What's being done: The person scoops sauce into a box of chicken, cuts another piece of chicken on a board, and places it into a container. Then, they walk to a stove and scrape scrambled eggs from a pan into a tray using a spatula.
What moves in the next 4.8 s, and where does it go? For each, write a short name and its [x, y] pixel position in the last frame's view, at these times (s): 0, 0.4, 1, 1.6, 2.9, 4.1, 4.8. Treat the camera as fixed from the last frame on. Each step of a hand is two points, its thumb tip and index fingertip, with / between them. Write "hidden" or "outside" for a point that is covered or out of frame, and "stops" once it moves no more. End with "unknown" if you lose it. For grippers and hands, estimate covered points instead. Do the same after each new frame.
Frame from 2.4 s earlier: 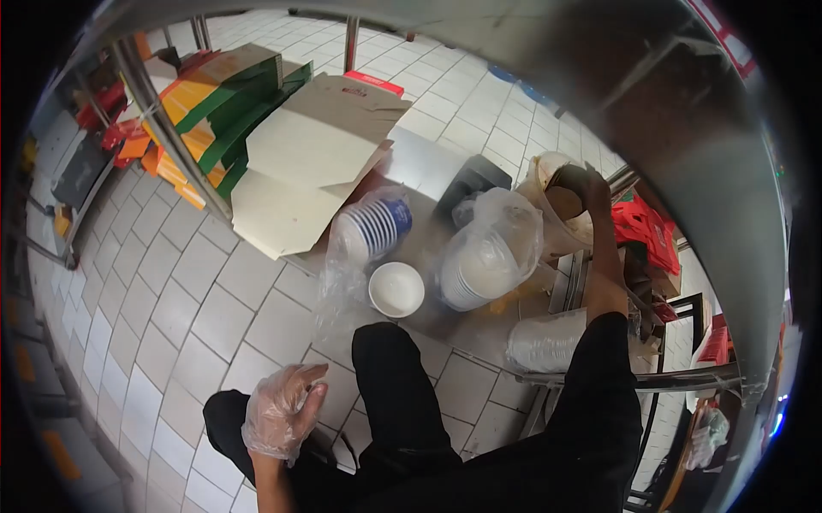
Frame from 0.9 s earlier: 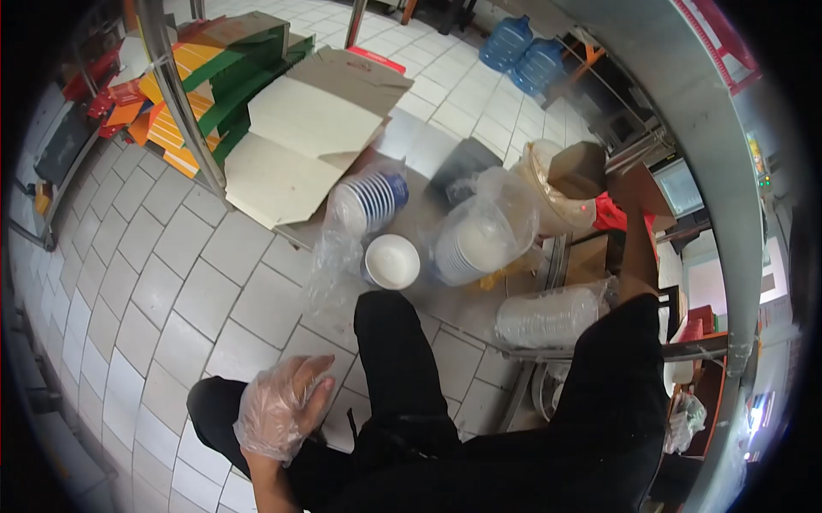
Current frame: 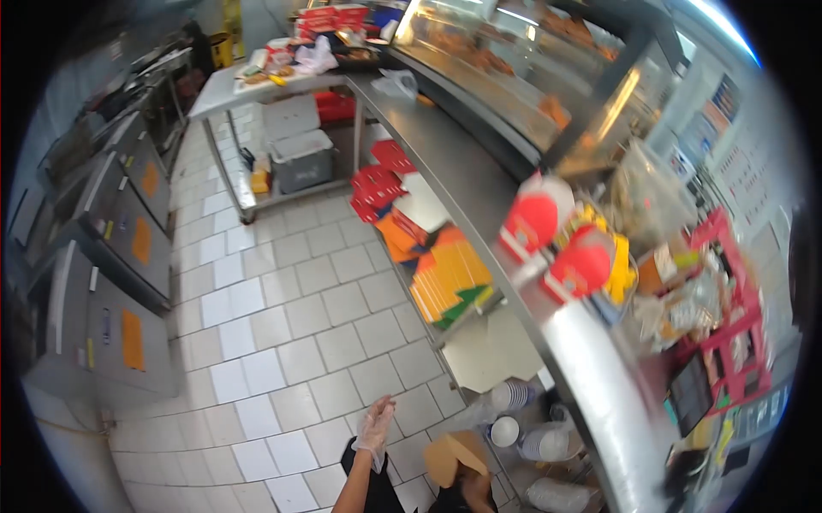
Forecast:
brown paper takeout box: [456, 458] [397, 332] [324, 94] [296, 70] [317, 50] [309, 54] [357, 39]
chopped fried chicken piece: [256, 78] [256, 78] [256, 78] [262, 85] [316, 65] [309, 70] hidden
chopped fried chicken piece: [284, 71] [284, 71] [284, 71] [284, 71] hidden [286, 31] hidden
left hand: [392, 409]/[388, 398] [305, 352]/[303, 356] [258, 85]/[249, 78] [268, 81]/[268, 79] [296, 72]/[296, 66] [292, 30]/[295, 31] [355, 65]/[371, 63]
right hand: [468, 464]/[470, 458] [411, 354]/[406, 349] [338, 109]/[340, 106] [306, 73]/[311, 75] [321, 62]/[333, 60] [312, 64]/[323, 65] [351, 55]/[369, 57]

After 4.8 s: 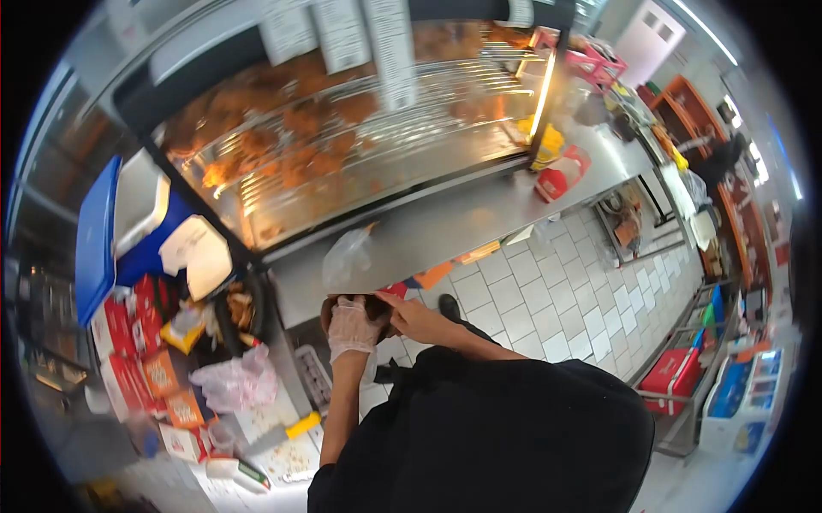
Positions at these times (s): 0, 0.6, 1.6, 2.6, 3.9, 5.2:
brown paper takeout box: [362, 312] [546, 184] [545, 187] [557, 178] [557, 178] hidden
white paper slip: hidden hidden hidden [607, 87] [595, 163] hidden
left hand: [384, 312]/[362, 290] [533, 201]/[530, 191] [519, 202]/[513, 201] [469, 239]/[466, 243] [445, 259]/[440, 251] [398, 496]/[395, 481]
right hand: [396, 317]/[380, 291] [548, 207]/[545, 189] [560, 194]/[553, 182] [606, 100]/[610, 99] [603, 169]/[595, 170] [312, 424]/[310, 422]

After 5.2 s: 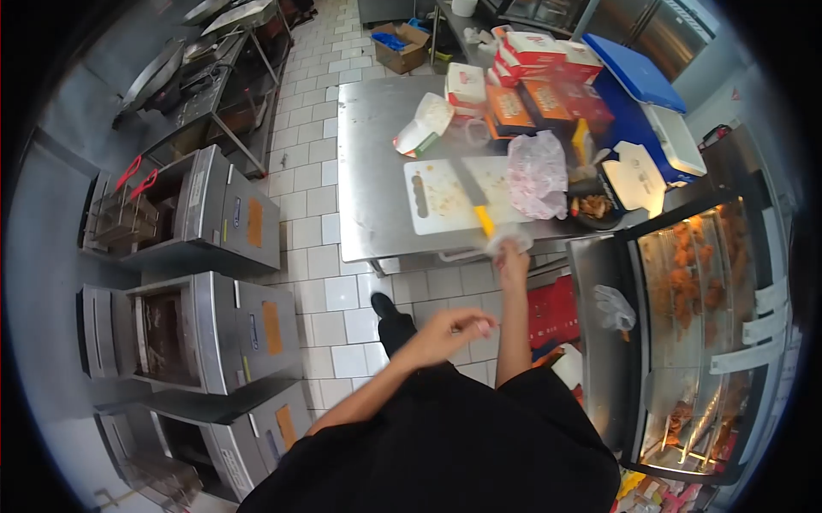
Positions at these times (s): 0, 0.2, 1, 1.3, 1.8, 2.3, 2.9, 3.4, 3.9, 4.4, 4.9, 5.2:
left hand: [485, 327]/[492, 326] [373, 172]/[380, 177] [280, 165]/[276, 180] [299, 55]/[302, 61] [300, 41]/[302, 50] [313, 7]/[314, 14] outside outside outside outside stops
right hand: [500, 242]/[500, 241] [512, 208]/[510, 208] [323, 96]/[325, 102] [342, 69]/[346, 73] [347, 8]/[349, 11] [346, 6]/[348, 9] outside outside outside outside outside outside

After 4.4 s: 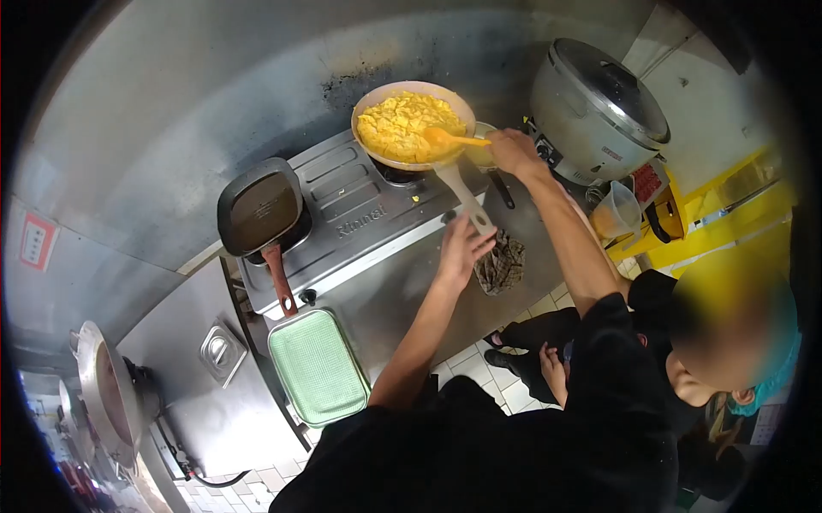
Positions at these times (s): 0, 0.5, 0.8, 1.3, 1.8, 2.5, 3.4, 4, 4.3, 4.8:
orange spatula: [459, 139] [441, 132] [429, 127] [449, 135] [454, 123] [461, 107] [436, 118] [405, 118] [435, 127] [433, 124]
left hand: [463, 214]/[475, 216] [460, 184]/[466, 191] [459, 183]/[462, 194] [462, 184]/[465, 195] [464, 186]/[468, 197] [458, 189]/[463, 199] [459, 189]/[461, 200] [455, 188]/[458, 198] [453, 189]/[458, 200] [445, 196]/[460, 200]
right hand: [489, 151]/[491, 145] [412, 127]/[415, 126] [451, 105]/[447, 103] [472, 112]/[467, 106] [476, 105]/[473, 102] [484, 95]/[475, 94] [468, 109]/[457, 107] [443, 114]/[432, 109] [467, 113]/[464, 112] [460, 109]/[457, 110]

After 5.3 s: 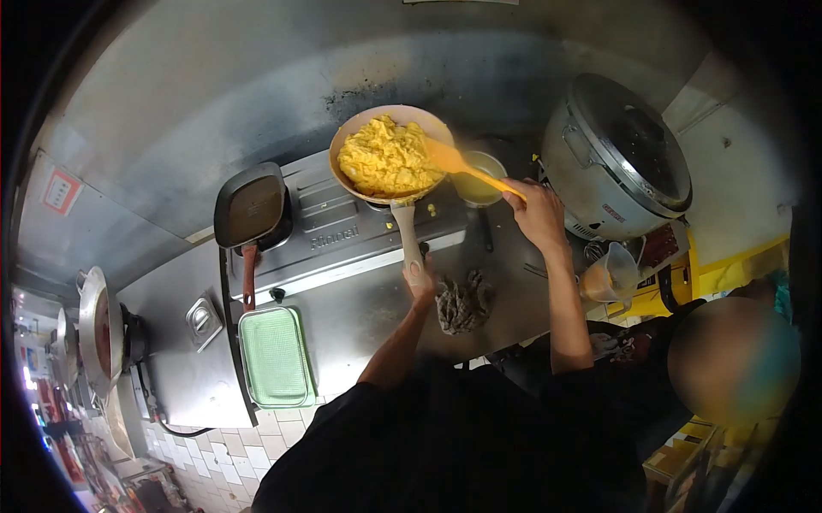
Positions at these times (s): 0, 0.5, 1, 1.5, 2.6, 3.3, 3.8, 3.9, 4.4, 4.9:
orange spatula: [470, 171] [408, 190] [400, 138] [390, 163] [387, 149] [431, 176] [447, 159] [436, 145] [453, 151] [401, 102]
left hand: [428, 253]/[420, 256] [411, 238]/[424, 245] [420, 234]/[425, 235] stops
right hand: [509, 195]/[506, 181] [437, 184]/[438, 185] [420, 127]/[422, 125] [423, 141]/[424, 142] [416, 140]/[415, 137] [448, 154]/[452, 156] [461, 138]/[464, 139] [456, 128]/[459, 128] [468, 129]/[466, 128] [384, 72]/[384, 72]

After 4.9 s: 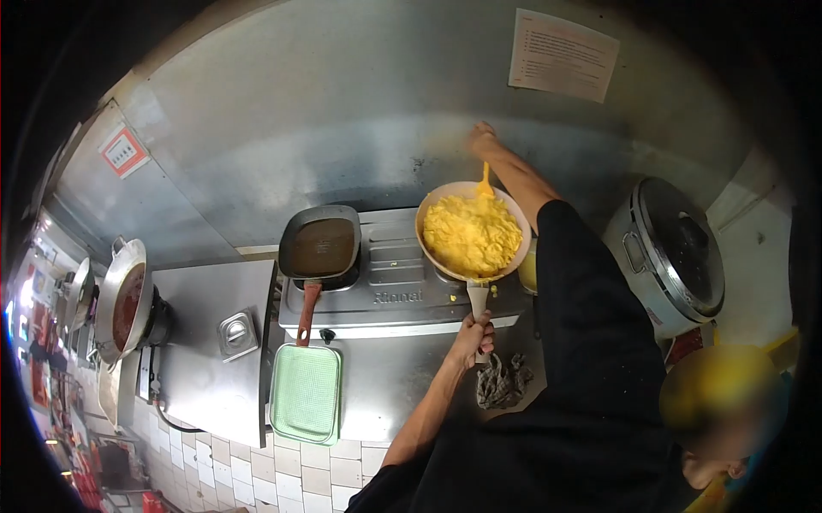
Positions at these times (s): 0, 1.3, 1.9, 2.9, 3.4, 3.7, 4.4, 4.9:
beige frying pan of scrambled eggs: [473, 231] [459, 296] [347, 434] [248, 403] [251, 395] [255, 392] [256, 395] [247, 395]
orange spatula: [485, 181] [511, 259] [407, 385] [338, 401] [325, 401] stops
left hand: [490, 313]/[485, 318] [469, 369]/[464, 380] outside [226, 467]/[221, 467] [215, 449]/[214, 452] [216, 441]/[211, 446] [210, 435]/[210, 432] [173, 408]/[211, 428]
right hand: [476, 147]/[476, 147] [553, 270]/[550, 256] [454, 400]/[450, 387] [362, 429]/[363, 419] [343, 433]/[343, 417] [346, 437]/[345, 419] [343, 432]/[340, 414] [345, 430]/[341, 413]

